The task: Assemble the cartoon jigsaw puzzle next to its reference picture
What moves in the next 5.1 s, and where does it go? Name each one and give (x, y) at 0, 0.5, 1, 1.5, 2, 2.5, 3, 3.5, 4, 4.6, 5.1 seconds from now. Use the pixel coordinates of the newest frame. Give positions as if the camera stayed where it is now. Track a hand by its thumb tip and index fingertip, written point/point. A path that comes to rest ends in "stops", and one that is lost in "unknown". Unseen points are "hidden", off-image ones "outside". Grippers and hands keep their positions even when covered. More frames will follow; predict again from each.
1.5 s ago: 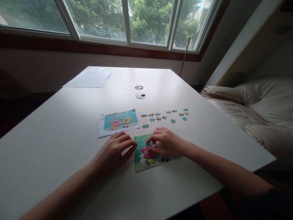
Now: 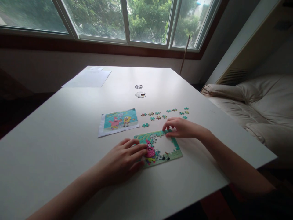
pink and teal jigsaw piece: (144, 114) (144, 114) (144, 114) (144, 114) (144, 114) (144, 114) (144, 114) (144, 114) (144, 114) (143, 115) (156, 139)
left hand: (142, 160)/(150, 154) (140, 157)/(146, 150) (137, 160)/(142, 159) (136, 162)/(141, 161) (134, 155)/(138, 154) (133, 157)/(139, 155) (134, 157)/(140, 157) (134, 157)/(139, 157) (135, 157)/(140, 156) (135, 158)/(140, 157) (145, 164)/(154, 156)
right hand: (168, 136)/(164, 133) (170, 134)/(167, 132) (170, 135)/(168, 131) (170, 135)/(167, 132) (192, 109)/(187, 110) (197, 110)/(192, 110) (196, 110)/(193, 111) (191, 110)/(187, 111) (147, 117)/(146, 114) (147, 118)/(146, 117) (158, 137)/(155, 138)

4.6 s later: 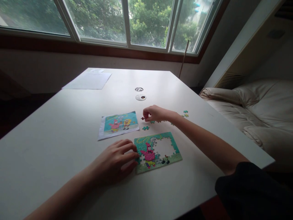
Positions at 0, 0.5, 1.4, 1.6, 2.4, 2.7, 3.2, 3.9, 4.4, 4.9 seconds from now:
pink and teal jigsaw piece: (143, 118) (157, 142) (153, 149) (154, 149) hidden hidden (155, 151) stops
teal jigsaw piece: (165, 119) (165, 119) (165, 119) (165, 119) (165, 119) (165, 119) (165, 119) (165, 119) (166, 123) (164, 130)
left hand: (135, 161)/(140, 160) (145, 168)/(154, 159) (144, 168)/(153, 159) (144, 168)/(153, 159) (149, 172)/(158, 154) (151, 176)/(160, 155) (135, 161)/(143, 152) (134, 158)/(142, 153) (134, 158)/(142, 153) (135, 161)/(142, 153)
right hand: (147, 121)/(146, 119) (158, 140)/(155, 141) (155, 148)/(154, 148) (155, 148)/(155, 147) (175, 146)/(171, 133) (176, 147)/(171, 133) (176, 146)/(171, 133) (167, 122)/(165, 119) (167, 125)/(166, 122) (166, 131)/(166, 130)

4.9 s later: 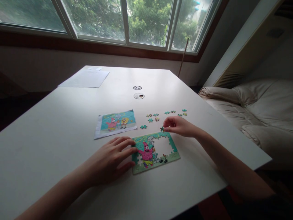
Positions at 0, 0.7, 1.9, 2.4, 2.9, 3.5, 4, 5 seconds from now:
teal jigsaw piece: (162, 129) (155, 145) stops
left hand: (132, 160)/(139, 152) (133, 162)/(139, 152) (129, 161)/(136, 154) (132, 170)/(135, 166) (131, 169)/(135, 167) (130, 168)/(135, 168) stops
right hand: (164, 130)/(164, 129) (158, 146)/(155, 146) (177, 150)/(169, 135) (176, 151)/(168, 134) (176, 151)/(167, 134) (176, 151)/(167, 134) (194, 114)/(190, 115) (200, 115)/(196, 118)

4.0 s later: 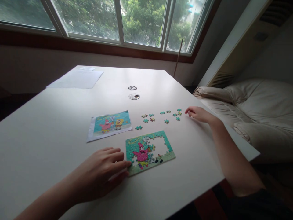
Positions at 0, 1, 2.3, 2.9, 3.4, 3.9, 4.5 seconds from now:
teal jigsaw piece: (139, 128) (139, 128) (139, 128) (138, 129) (149, 132) (157, 131) (134, 161)
right hand: (189, 113)/(185, 115) (194, 115)/(190, 117) (146, 126)/(143, 127) (142, 130)/(140, 129) (150, 134)/(145, 133) (157, 127)/(156, 128) (135, 159)/(133, 158)

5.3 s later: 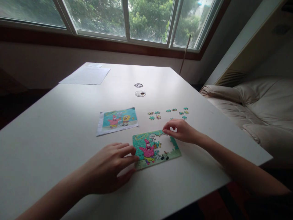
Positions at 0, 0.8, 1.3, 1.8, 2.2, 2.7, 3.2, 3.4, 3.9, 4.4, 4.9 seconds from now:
cartoon jigsaw puzzle board: (156, 149) (156, 149) (152, 150) (149, 149) stops
teal patterned jigsaw piece: (157, 112) (157, 112) (157, 112) (157, 112) (157, 112) (157, 112) (157, 112) (157, 112) (157, 112) (157, 112) (153, 126)
left hand: (133, 167)/(140, 163) (133, 165)/(140, 161) (131, 156)/(137, 151) (134, 162)/(146, 150) (135, 162)/(146, 149) (139, 152)/(145, 140) (137, 152)/(144, 144) stops
right hand: (165, 131)/(164, 133) (171, 133)/(169, 129) (175, 155)/(164, 131) (170, 151)/(160, 129) (171, 158)/(159, 132) (170, 158)/(159, 132) (170, 158)/(159, 132) (169, 149)/(160, 131) (159, 113)/(157, 112) (159, 114)/(158, 112) (152, 130)/(153, 128)

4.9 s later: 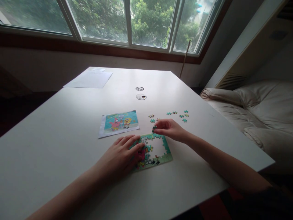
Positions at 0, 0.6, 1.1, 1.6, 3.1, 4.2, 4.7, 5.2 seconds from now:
teal patterned jigsaw piece: (154, 129) (144, 140) (144, 142) (145, 145) (150, 141) stops
left hand: (139, 155)/(145, 146) (142, 147)/(141, 149) (140, 145)/(139, 149) (140, 147)/(138, 150) (137, 146)/(140, 145) (137, 148)/(140, 147) (137, 148)/(140, 147) (137, 152)/(143, 149)
right hand: (153, 133)/(154, 131) (145, 143)/(146, 142) (144, 149)/(147, 148) (148, 146)/(148, 146) (151, 144)/(152, 139) (149, 142)/(149, 141) (149, 141)/(149, 141) (168, 146)/(163, 133)

